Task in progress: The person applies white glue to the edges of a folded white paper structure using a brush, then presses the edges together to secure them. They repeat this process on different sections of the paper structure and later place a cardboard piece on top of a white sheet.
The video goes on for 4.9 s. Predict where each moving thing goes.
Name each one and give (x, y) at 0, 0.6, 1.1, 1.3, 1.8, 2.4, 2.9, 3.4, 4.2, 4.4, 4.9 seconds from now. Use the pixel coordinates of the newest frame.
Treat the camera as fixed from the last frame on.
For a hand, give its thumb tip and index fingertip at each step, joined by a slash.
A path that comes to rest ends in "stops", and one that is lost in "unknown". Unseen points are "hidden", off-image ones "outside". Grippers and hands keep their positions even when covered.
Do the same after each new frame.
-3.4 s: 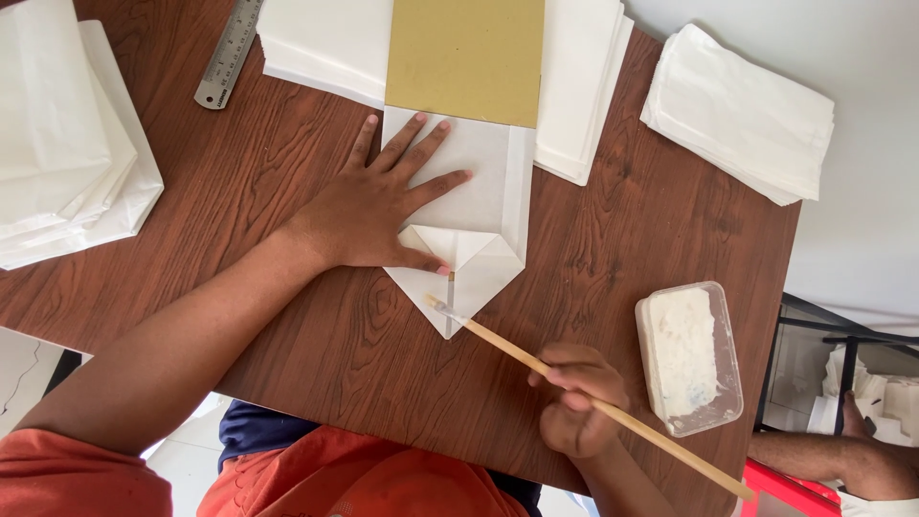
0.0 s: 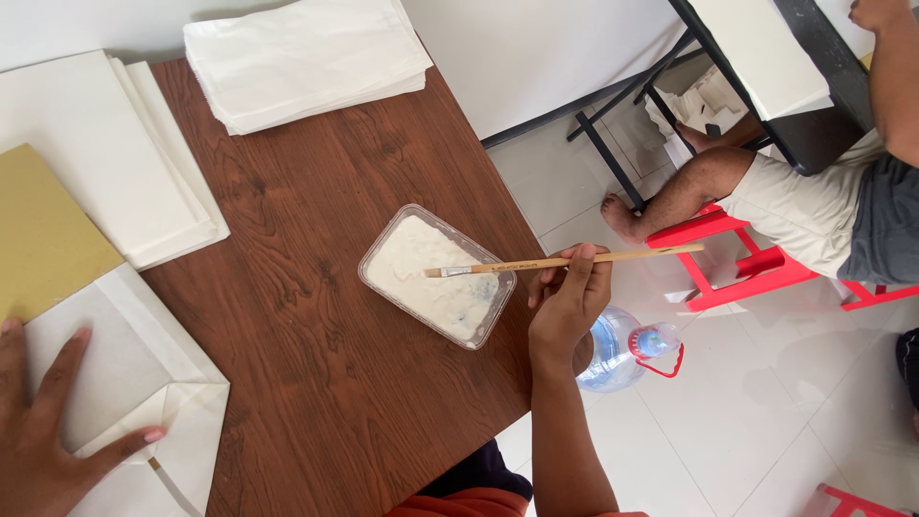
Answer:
wooden glue brush: (557, 261) (404, 402) (334, 499) (333, 491) (354, 483) (361, 475) (343, 473) (338, 496) (354, 467) (379, 459) (358, 457)
folded white paper bag with cardboard insert: (101, 366) (92, 404) (81, 405) (75, 409) (78, 409) stops
left hand: (154, 435)/(78, 336) (163, 439)/(70, 337) (156, 444)/(63, 342) stops
right hand: (591, 248)/(564, 262) (396, 411)/(392, 400) (341, 512)/(336, 491) (343, 502)/(343, 481) (337, 491)/(331, 480) (343, 481)/(335, 472) (335, 480)/(333, 459) (352, 507)/(348, 487) (355, 470)/(357, 453) (368, 453)/(364, 448) (354, 457)/(354, 446)

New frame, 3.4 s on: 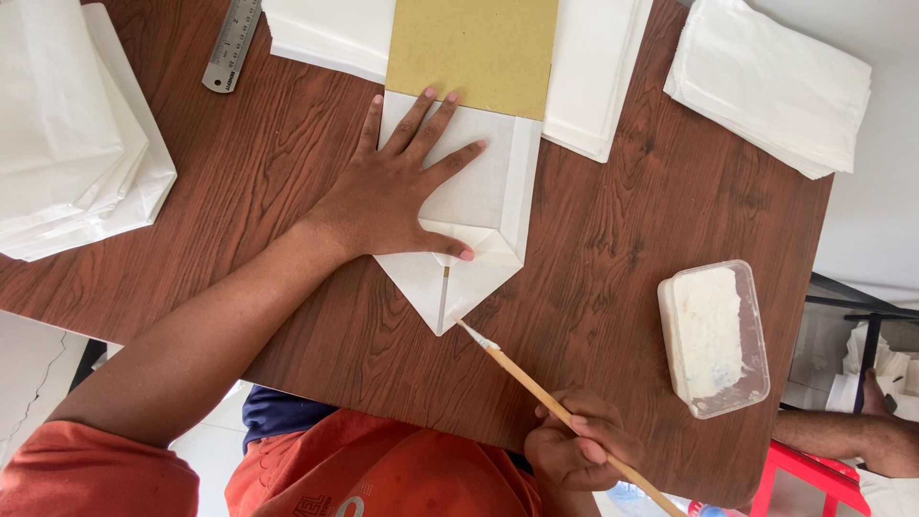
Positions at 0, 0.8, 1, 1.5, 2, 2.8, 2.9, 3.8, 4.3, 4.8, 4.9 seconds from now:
wooden glue brush: (577, 424) (592, 413) (607, 424) (612, 413) (623, 414) (623, 389) (624, 388) (626, 391) (613, 370) (618, 382) (630, 393)
right hand: (597, 445)/(582, 423) (602, 419)/(593, 403) (608, 413)/(591, 404) (624, 414)/(603, 399) (626, 407)/(603, 392) (631, 382)/(600, 376) (631, 381)/(603, 373) (633, 384)/(604, 377) (621, 363)/(596, 356) (623, 374)/(602, 365) (638, 385)/(611, 377)

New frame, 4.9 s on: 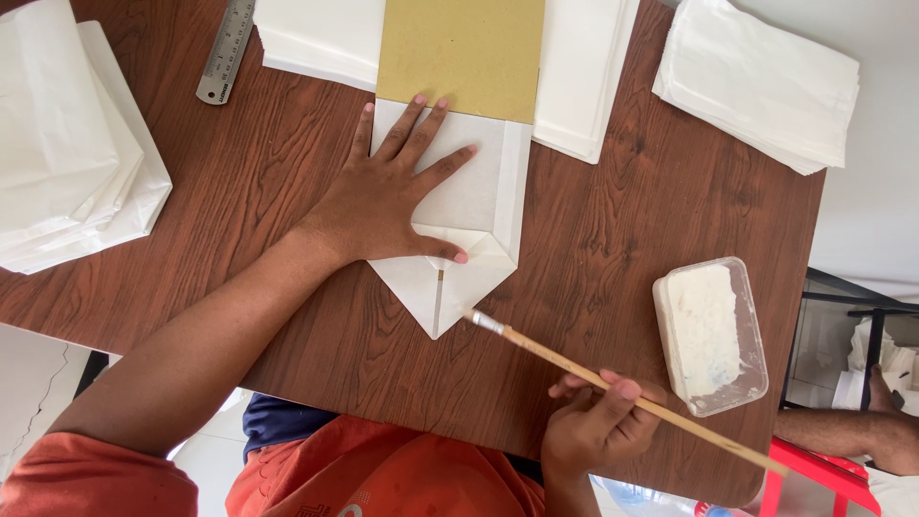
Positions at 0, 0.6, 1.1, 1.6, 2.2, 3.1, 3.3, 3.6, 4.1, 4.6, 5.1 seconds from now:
wooden glue brush: (625, 392) (613, 380) (619, 384) (622, 397) (596, 378) (583, 362) (578, 354) (594, 365) (602, 372) (744, 373) (754, 343)
folded white paper bag with cardboard insert: (451, 197) (451, 198) (451, 198) (451, 197) (447, 196) (448, 197) (448, 197) (448, 197) (450, 199) (461, 205) (468, 222)
left hand: (467, 263)/(477, 142) (467, 262)/(477, 142) (467, 261)/(476, 142) (468, 263)/(476, 142) (468, 264)/(475, 143) (468, 264)/(476, 144) (468, 264)/(475, 142) (468, 265)/(477, 143) (464, 270)/(476, 141) (464, 279)/(482, 157) (469, 302)/(495, 178)
right hand: (632, 384)/(606, 376) (621, 374)/(598, 368) (623, 375)/(601, 366) (623, 391)/(604, 378) (598, 373)/(574, 364) (596, 360)/(567, 357) (589, 355)/(561, 347) (599, 361)/(572, 356) (616, 372)/(587, 364) (751, 375)/(736, 371) (779, 335)/(762, 362)

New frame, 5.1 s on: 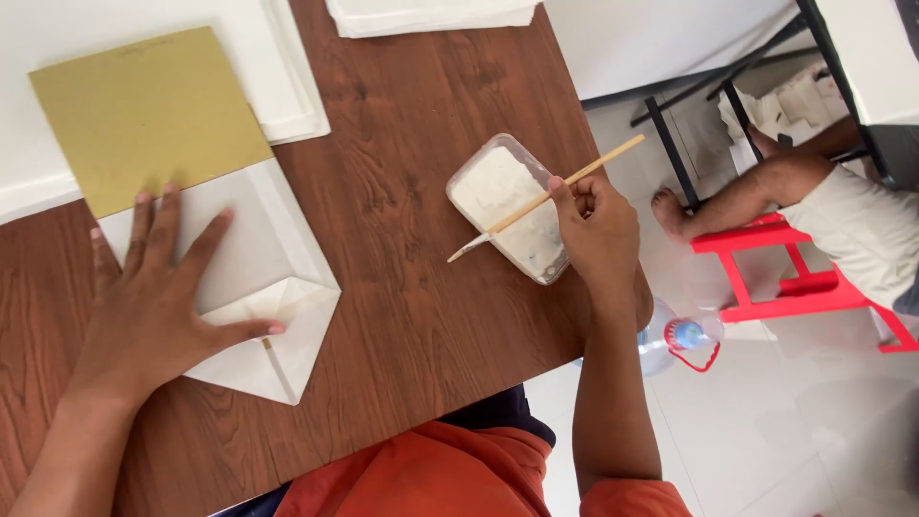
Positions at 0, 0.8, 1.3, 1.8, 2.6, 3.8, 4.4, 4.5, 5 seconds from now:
folded white paper bag with cardboard insert: (223, 266) (230, 274) (225, 278) (223, 281) (223, 281) (221, 274) (223, 275) (221, 281) (220, 285)
left hand: (281, 332)/(225, 210) (276, 324)/(223, 213) (268, 337)/(221, 221) (270, 339)/(220, 222) (270, 341)/(221, 223) (261, 403)/(248, 388) (255, 398)/(244, 377) (250, 395)/(239, 383) (220, 406)/(225, 408)
right hand: (557, 178)/(567, 208) (313, 409)/(328, 402) (302, 397)/(296, 400) (287, 414)/(299, 402) (313, 391)/(303, 391) (316, 359)/(310, 352) (295, 390)/(292, 395) (295, 396)/(290, 398) (327, 353)/(308, 352)

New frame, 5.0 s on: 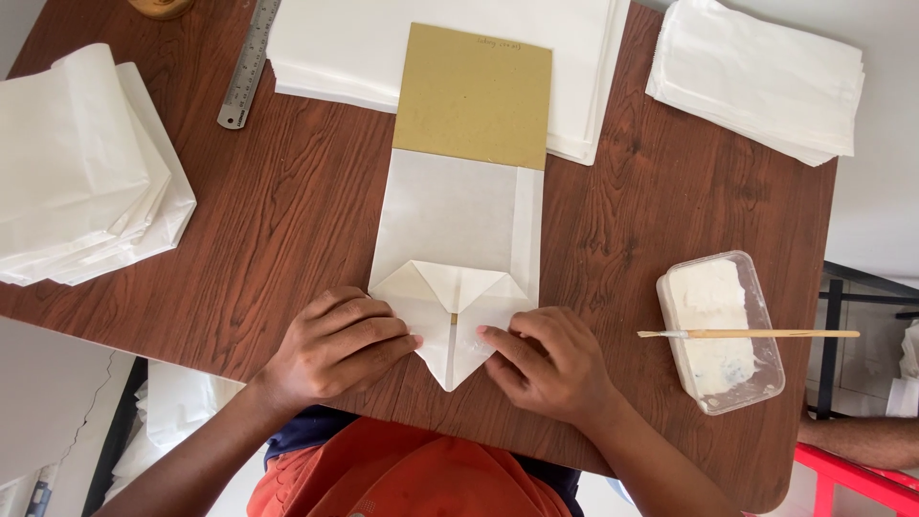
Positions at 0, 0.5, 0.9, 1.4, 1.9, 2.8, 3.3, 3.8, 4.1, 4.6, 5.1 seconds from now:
left hand: (412, 336)/(416, 340) (409, 328)/(407, 341) (414, 333)/(407, 346) (419, 338)/(413, 343) (424, 349)/(418, 344) (429, 338)/(415, 340) (422, 338)/(422, 346) (427, 349)/(424, 349) (427, 340)/(425, 336) (431, 329)/(428, 329) (439, 336)/(438, 329)
right hand: (489, 343)/(486, 336) (500, 337)/(495, 347) (485, 347)/(486, 344) (479, 350)/(481, 349) (471, 360)/(472, 345) (468, 350)/(475, 357) (448, 358)/(455, 353) (455, 351)/(449, 349) (457, 346)/(451, 340) (472, 339)/(476, 338) (468, 340)/(473, 342)

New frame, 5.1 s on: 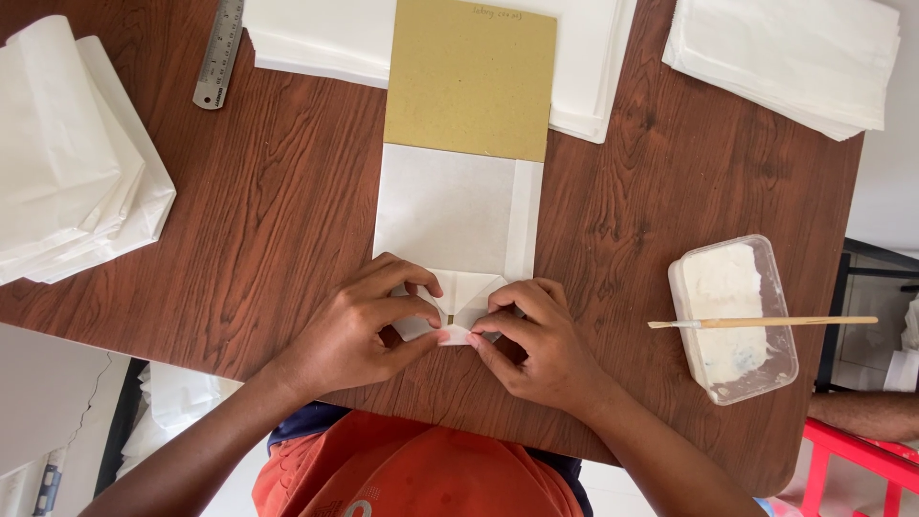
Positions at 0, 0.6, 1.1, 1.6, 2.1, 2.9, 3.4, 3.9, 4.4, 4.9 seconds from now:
left hand: (441, 332)/(440, 326) (442, 353)/(441, 363) (442, 358)/(437, 351) (414, 334)/(408, 341) (412, 333)/(399, 359) (428, 336)/(412, 354) (427, 336)/(420, 348) (443, 351)/(429, 354) (441, 327)/(438, 327) (444, 319)/(445, 317)
right hand: (471, 334)/(477, 336) (473, 346)/(476, 344) (473, 347)/(475, 341) (482, 345)/(482, 348) (486, 345)/(488, 328) (488, 341)/(475, 358) (471, 357)/(477, 369) (470, 359)/(470, 357) (477, 323)/(474, 316) (477, 315)/(481, 318)

